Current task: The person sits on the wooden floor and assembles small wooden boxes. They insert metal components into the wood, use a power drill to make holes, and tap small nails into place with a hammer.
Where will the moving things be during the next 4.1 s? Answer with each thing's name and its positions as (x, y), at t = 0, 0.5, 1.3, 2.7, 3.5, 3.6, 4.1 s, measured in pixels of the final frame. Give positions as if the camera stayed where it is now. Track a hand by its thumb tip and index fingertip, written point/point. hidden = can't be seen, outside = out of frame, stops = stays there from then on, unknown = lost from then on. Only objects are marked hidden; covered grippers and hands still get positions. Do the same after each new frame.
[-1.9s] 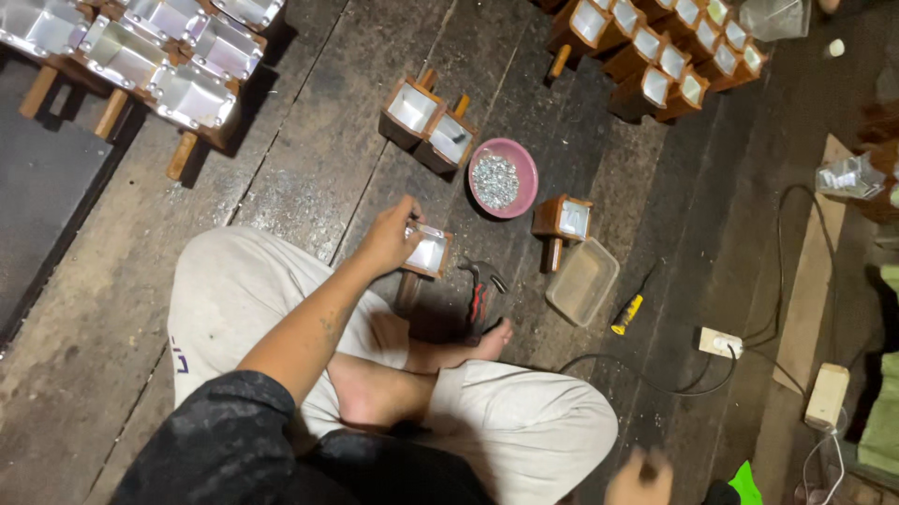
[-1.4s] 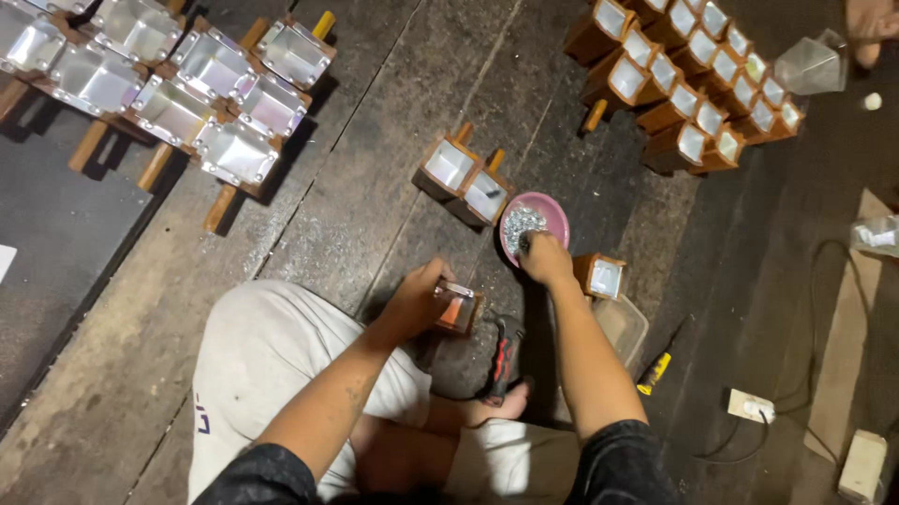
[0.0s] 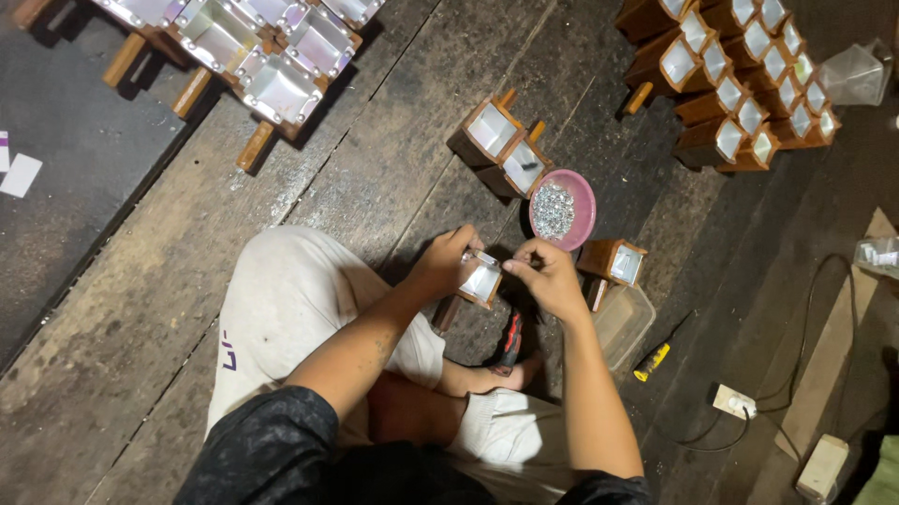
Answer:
red and black claw hammer: (513, 334) (513, 334) (513, 334) (516, 310) (505, 314) (504, 302) (520, 321)
small silver nail: (503, 264) (484, 257) (475, 255) hidden hidden hidden hidden
right hand: (506, 264)/(515, 260) (491, 261)/(490, 255) (477, 256)/(489, 248) (499, 318)/(513, 302) (492, 317)/(511, 288) (496, 317)/(515, 288) (498, 329)/(524, 296)

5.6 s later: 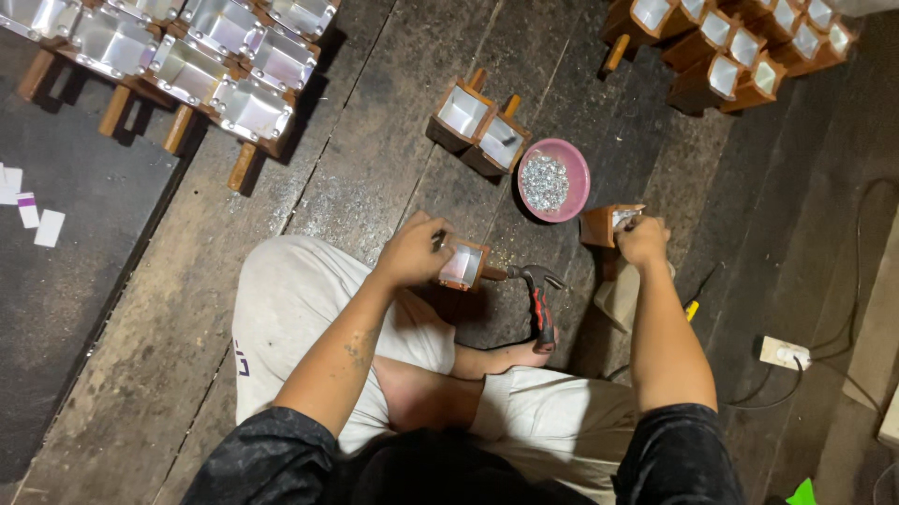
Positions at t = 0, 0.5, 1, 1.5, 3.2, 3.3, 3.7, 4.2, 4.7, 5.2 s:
dark red power drill: hidden hidden hidden hidden hidden hidden (789, 472) (592, 289) (567, 281) (564, 279)
small metal strip: (627, 222) (658, 210) (458, 239) (466, 249) stops
left hand: (450, 247)/(452, 235) (446, 239)/(450, 227) (453, 253)/(457, 233) (458, 253)/(466, 236) (467, 252)/(472, 240) (466, 253)/(470, 242) (466, 255)/(466, 243) (466, 260)/(462, 247) stops
right hand: (619, 229)/(627, 227) (657, 217)/(663, 218) (473, 246)/(472, 243) (475, 255)/(483, 248) unknown

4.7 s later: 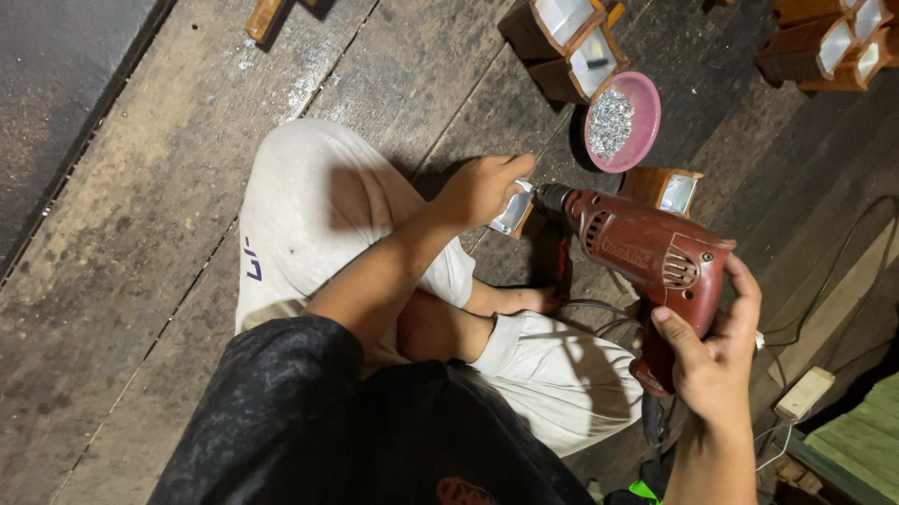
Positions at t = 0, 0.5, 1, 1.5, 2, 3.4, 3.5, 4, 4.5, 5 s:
right hand: (659, 315)/(724, 259) (658, 311)/(721, 256) (659, 306)/(720, 249) (657, 298)/(718, 242) (654, 297)/(719, 238) (672, 311)/(740, 251) (677, 316)/(748, 257) (666, 314)/(736, 255) (664, 311)/(734, 251) (662, 306)/(732, 246)

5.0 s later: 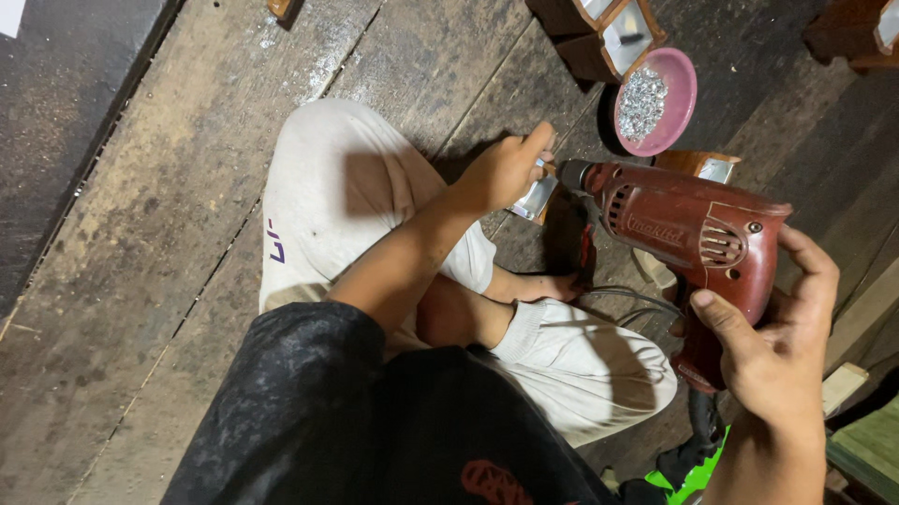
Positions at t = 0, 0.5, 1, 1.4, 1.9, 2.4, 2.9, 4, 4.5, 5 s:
dark red power drill: (688, 227) (672, 216) (667, 214) (668, 215) (669, 217) (667, 218) (666, 219) (665, 215) (666, 210) (658, 208)
right hand: (701, 297)/(783, 234) (684, 285)/(760, 221) (681, 280)/(755, 218) (681, 280)/(755, 219) (682, 282)/(755, 221) (680, 281)/(753, 221) (677, 284)/(751, 224) (677, 279)/(751, 221) (679, 273)/(747, 214) (676, 273)/(744, 210)

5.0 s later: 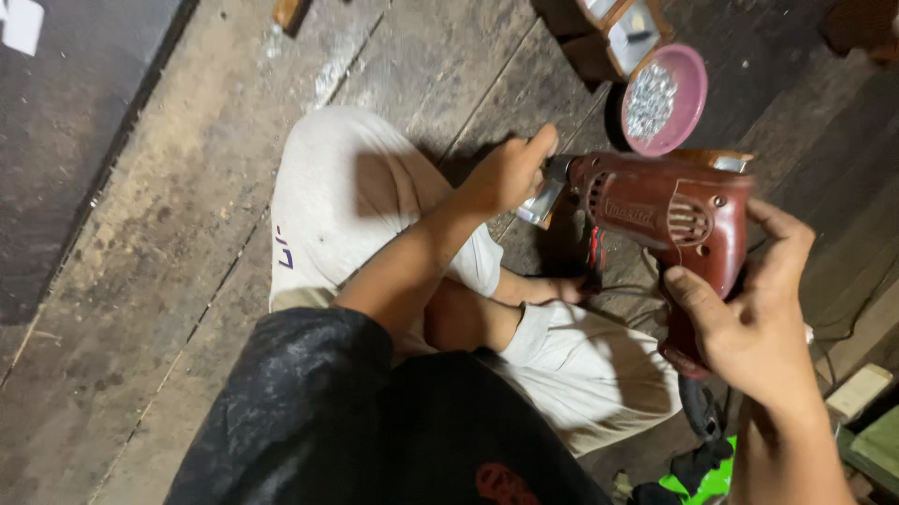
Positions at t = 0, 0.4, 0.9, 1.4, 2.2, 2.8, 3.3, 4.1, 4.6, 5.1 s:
red and black claw hammer: (594, 248) (594, 248) (594, 248) (594, 248) (594, 248) (594, 248) (594, 248) (594, 248) (597, 239) (600, 229)
dark red power drill: (666, 210) (840, 360) (707, 431) (619, 480) hidden hidden hidden hidden hidden hidden
small silver nail: hidden hidden hidden hidden hidden hidden (665, 106) (559, 169) (554, 167) hidden
left hand: (533, 175)/(544, 157) (541, 174)/(546, 155) (544, 176)/(546, 155) (535, 173)/(538, 154) (545, 174)/(542, 162) (556, 178)/(542, 168) (560, 174)/(541, 163) (551, 174)/(543, 157) stops
right hand: (684, 276)/(755, 212) (831, 429)/outside unknown

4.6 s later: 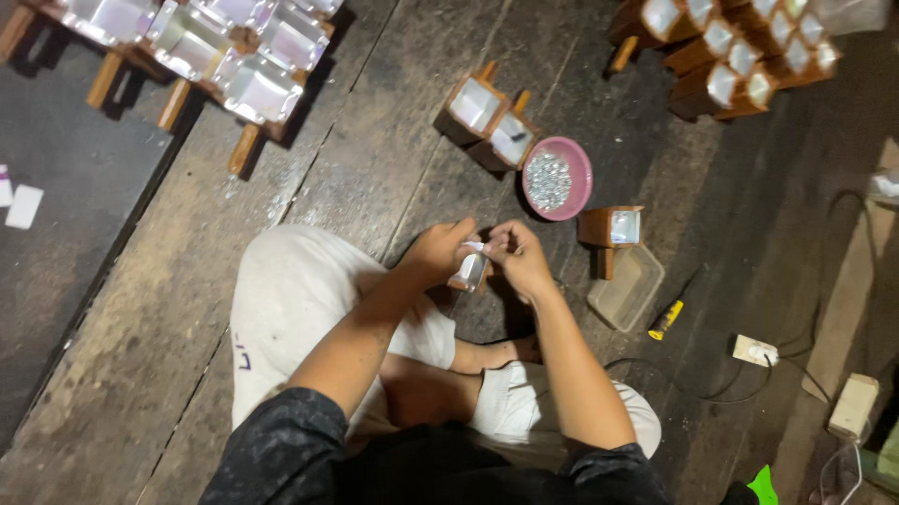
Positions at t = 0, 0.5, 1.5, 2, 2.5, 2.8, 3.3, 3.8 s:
red and black claw hammer: (539, 298) (539, 292) (516, 289) (518, 283) (543, 300) (546, 307) (537, 318) (537, 318)
right hand: (486, 249)/(495, 234) (522, 311)/(539, 304) (509, 306)/(518, 284) (511, 305)/(520, 282) (526, 311)/(544, 288) (537, 310)/(549, 288) (548, 203)/(550, 188) (543, 193)/(545, 189)

